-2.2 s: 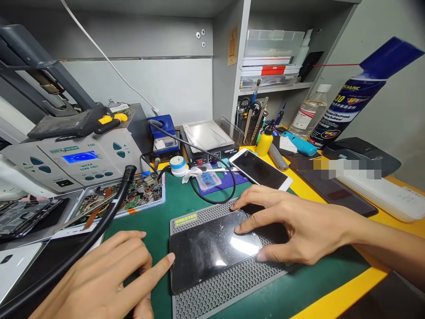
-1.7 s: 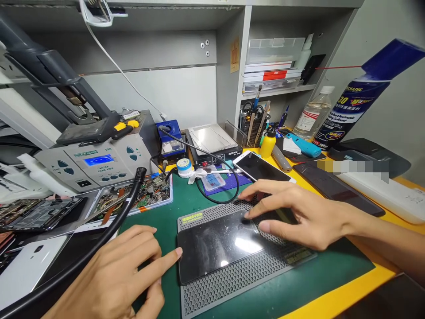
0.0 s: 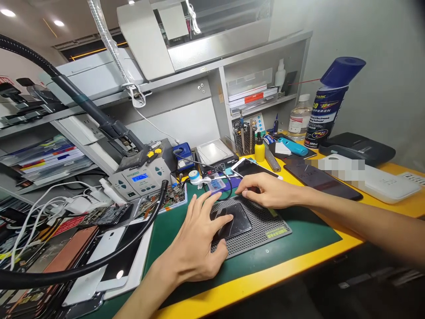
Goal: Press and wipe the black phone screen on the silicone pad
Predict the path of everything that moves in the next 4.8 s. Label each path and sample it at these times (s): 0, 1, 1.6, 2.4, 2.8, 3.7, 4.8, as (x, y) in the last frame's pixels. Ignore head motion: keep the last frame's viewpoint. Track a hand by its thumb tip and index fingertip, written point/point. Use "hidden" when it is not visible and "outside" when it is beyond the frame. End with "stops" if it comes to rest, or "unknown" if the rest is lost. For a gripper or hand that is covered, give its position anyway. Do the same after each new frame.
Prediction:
left hand: (218, 243)/(234, 218) (187, 240)/(205, 229) (175, 245)/(192, 232) (210, 253)/(228, 228) (190, 253)/(208, 235) (187, 249)/(202, 227) (177, 242)/(190, 228)

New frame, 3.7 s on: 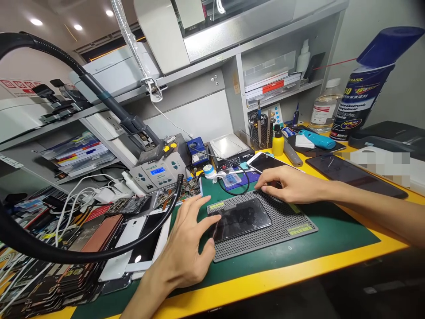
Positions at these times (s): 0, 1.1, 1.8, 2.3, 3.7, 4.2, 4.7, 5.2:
left hand: (206, 240)/(221, 220) (197, 234)/(208, 220) (224, 251)/(234, 224) (197, 261)/(214, 242) (222, 262)/(238, 238) (201, 264)/(216, 245) (215, 261)/(229, 232) (199, 260)/(214, 242)

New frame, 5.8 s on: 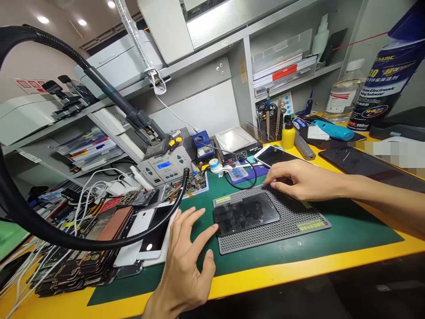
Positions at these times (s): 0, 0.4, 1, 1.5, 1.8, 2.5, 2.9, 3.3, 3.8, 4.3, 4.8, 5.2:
left hand: (205, 250)/(219, 229) (206, 250)/(221, 235) (202, 241)/(216, 226) (214, 202)/(224, 191) (206, 203)/(216, 193) (208, 206)/(219, 196) stops
right hand: (274, 186)/(265, 188) (275, 186)/(266, 188) (272, 189)/(261, 190) (275, 196)/(258, 203) (280, 191)/(262, 198) (281, 194)/(260, 199) (282, 191)/(263, 196) (278, 200)/(257, 202) (280, 192)/(265, 195) (292, 212)/(271, 219) (300, 214)/(285, 226) (284, 220)/(261, 217)

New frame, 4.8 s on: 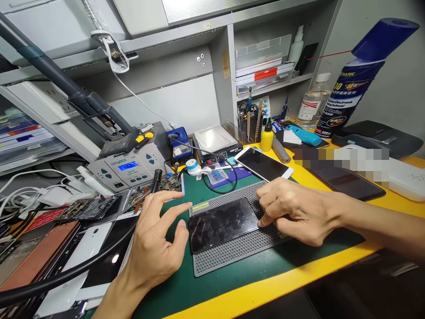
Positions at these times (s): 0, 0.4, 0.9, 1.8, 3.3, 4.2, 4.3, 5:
left hand: (180, 218)/(193, 207) (182, 219)/(194, 208) (181, 221)/(194, 208) (184, 223)/(195, 211) (181, 221)/(191, 210) (181, 219)/(192, 209) (181, 220)/(191, 208) (207, 225)/(225, 208)
right hand: (281, 222)/(266, 236) (265, 229)/(242, 228) (271, 235)/(253, 240) (257, 254)/(234, 241) (257, 206)/(254, 216) (264, 222)/(272, 237) (264, 218)/(273, 235) (255, 208)/(245, 215)

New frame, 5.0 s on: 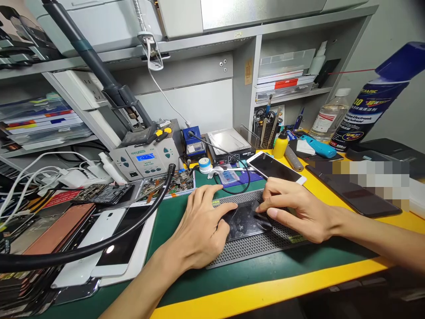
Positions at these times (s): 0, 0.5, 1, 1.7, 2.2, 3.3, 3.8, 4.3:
black smartphone: (239, 222) (239, 222) (239, 222) (242, 224) (223, 187) (147, 179) (170, 186) (178, 187)
small white wiping cloth: (216, 170) (216, 170) (216, 170) (216, 170) hidden (215, 172) (218, 154) (203, 193)
left hand: (219, 221)/(238, 207) (202, 211)/(209, 199) (206, 244)/(216, 205) (209, 235)/(224, 198) (196, 190)/(199, 180) (132, 157)/(157, 154) (159, 155)/(186, 157) (181, 159)/(196, 164)
right hand: (270, 210)/(259, 216) (266, 196)/(259, 205) (264, 203)/(251, 195) (261, 212)/(254, 209) (244, 194)/(251, 196) (218, 170)/(222, 174) (210, 157)/(217, 162) (195, 202)/(200, 201)

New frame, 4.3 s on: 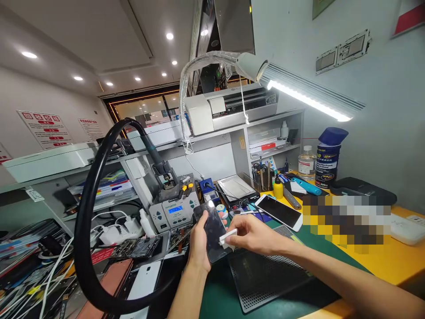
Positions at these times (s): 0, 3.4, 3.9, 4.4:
small white wiping cloth: (228, 237) (232, 221) (227, 227) (228, 236)
right hand: (227, 243)/(229, 242) (235, 218)/(229, 219) (229, 228)/(234, 229) (227, 240)/(238, 244)

